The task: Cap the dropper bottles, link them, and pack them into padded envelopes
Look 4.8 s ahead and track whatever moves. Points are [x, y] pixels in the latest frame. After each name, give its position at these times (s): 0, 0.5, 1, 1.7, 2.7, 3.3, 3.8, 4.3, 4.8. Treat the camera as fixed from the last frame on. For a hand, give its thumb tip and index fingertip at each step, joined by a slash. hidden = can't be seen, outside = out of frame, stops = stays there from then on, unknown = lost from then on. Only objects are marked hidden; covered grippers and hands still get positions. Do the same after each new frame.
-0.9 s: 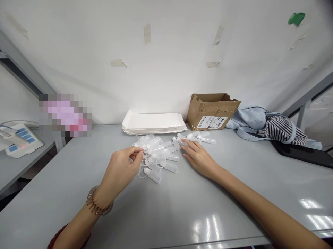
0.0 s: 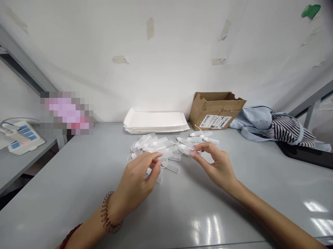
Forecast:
translucent dropper bottle with tethered cap: [188, 151] [188, 159] [191, 157] [186, 164] [187, 166] [186, 168] [184, 169] [169, 149] [165, 153]
left hand: [158, 162]/[163, 157] [162, 162]/[165, 155] [161, 161]/[163, 163] [164, 167]/[168, 174] [165, 173]/[173, 173] [166, 175]/[174, 177] [166, 175]/[173, 177] [154, 159]/[158, 162] [142, 152]/[146, 148]
right hand: [193, 154]/[195, 152] [192, 161]/[188, 158] [195, 160]/[190, 156] [191, 163]/[186, 162] [192, 163]/[184, 163] [189, 164]/[183, 166] [187, 166]/[181, 168] [189, 155]/[183, 151] [198, 158]/[177, 152]

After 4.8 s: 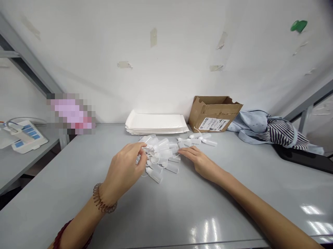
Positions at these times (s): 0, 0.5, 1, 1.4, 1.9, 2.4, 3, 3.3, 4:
translucent dropper bottle with tethered cap: [183, 150] [189, 156] [191, 180] [193, 182] [193, 172] [192, 175] [191, 174] [188, 176] [184, 178]
left hand: [144, 152]/[147, 148] [147, 154]/[152, 147] [163, 168]/[171, 154] [166, 170]/[174, 169] [170, 173]/[176, 176] [173, 177]/[179, 180] [172, 177]/[178, 180] [171, 179]/[178, 181] [168, 183]/[170, 191]
right hand: [197, 159]/[177, 153] [190, 158]/[182, 156] [189, 175]/[178, 170] [189, 176]/[177, 175] [188, 164]/[189, 174] [186, 168]/[188, 177] [184, 168]/[187, 177] [182, 172]/[186, 179] [178, 173]/[181, 181]

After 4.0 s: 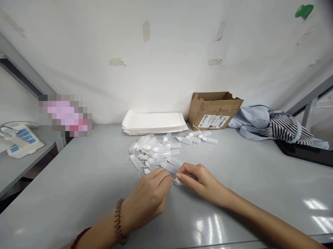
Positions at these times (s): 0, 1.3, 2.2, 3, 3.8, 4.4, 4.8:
translucent dropper bottle with tethered cap: [182, 181] [186, 178] [156, 150] hidden hidden hidden hidden
translucent dropper bottle with tethered cap: [196, 140] [196, 140] [202, 143] [186, 167] stops
left hand: [166, 184]/[170, 192] [171, 179]/[175, 184] [147, 149]/[146, 152] [157, 163]/[163, 155] [164, 170]/[169, 174] stops
right hand: [177, 175]/[181, 183] [183, 165]/[184, 178] [199, 142]/[195, 144] [189, 168]/[183, 166] [189, 169]/[183, 166] [187, 170]/[182, 168] [186, 171]/[180, 170]

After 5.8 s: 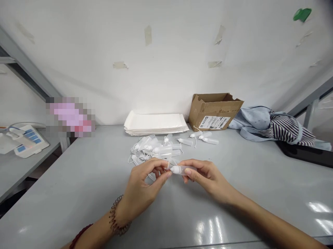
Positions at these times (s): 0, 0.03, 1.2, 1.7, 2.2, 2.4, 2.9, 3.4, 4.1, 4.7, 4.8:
translucent dropper bottle with tethered cap: [184, 169] [184, 169] [181, 170] [174, 180] stops
translucent dropper bottle with tethered cap: [186, 142] [186, 142] [186, 142] [186, 145] [188, 149] [184, 155] [186, 156] [183, 164] [182, 166] stops
left hand: [169, 172]/[171, 168] [169, 172]/[171, 167] [168, 170]/[168, 173] [161, 172]/[160, 173] [166, 167]/[167, 165] [176, 178]/[177, 173] [168, 168]/[170, 174] [162, 165]/[172, 156] [163, 168]/[177, 159] stops
right hand: [184, 169]/[175, 169] [184, 169]/[174, 169] [186, 158]/[180, 158] [187, 150]/[183, 151] [193, 152]/[189, 154] [189, 160]/[185, 159] [191, 161]/[186, 154] [190, 169]/[185, 162] [189, 172]/[183, 164] stops

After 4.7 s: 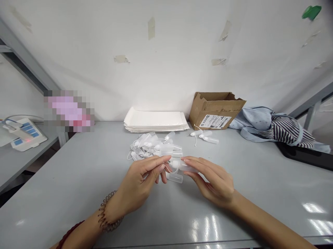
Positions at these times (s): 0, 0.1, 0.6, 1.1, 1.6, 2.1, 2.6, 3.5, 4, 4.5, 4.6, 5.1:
translucent dropper bottle with tethered cap: [183, 165] [182, 165] [183, 165] [183, 165] [183, 167] [183, 167] [188, 163] [190, 164] [188, 166] [188, 167] [186, 168] [184, 171]
left hand: [162, 165]/[177, 158] [162, 165]/[176, 158] [162, 165]/[177, 158] [162, 166]/[177, 159] [162, 167]/[177, 159] [162, 168]/[177, 162] [166, 169]/[169, 157] [165, 169]/[170, 172] [166, 170]/[170, 175] [167, 172]/[171, 174] [167, 172]/[171, 175] [167, 175]/[172, 179]

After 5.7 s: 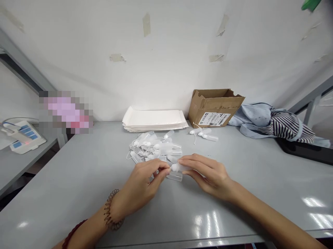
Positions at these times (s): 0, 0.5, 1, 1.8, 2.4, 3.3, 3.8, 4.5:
translucent dropper bottle with tethered cap: [183, 167] [173, 165] [173, 166] [173, 166] hidden hidden hidden hidden
translucent dropper bottle with tethered cap: [210, 138] [212, 137] [198, 143] [191, 155] [185, 166] [185, 166] [188, 169] [186, 171]
left hand: [167, 170]/[170, 173] [159, 163]/[160, 170] [160, 161]/[162, 162] [163, 162]/[167, 164] [165, 165]/[173, 166] [166, 168]/[174, 168] [168, 173]/[176, 172] [167, 174]/[176, 175]
right hand: [187, 171]/[179, 161] [209, 138]/[207, 135] [198, 144]/[192, 143] [194, 154]/[185, 151] [188, 165]/[179, 165] [186, 166]/[178, 167] [186, 172]/[180, 170] [183, 173]/[177, 173]

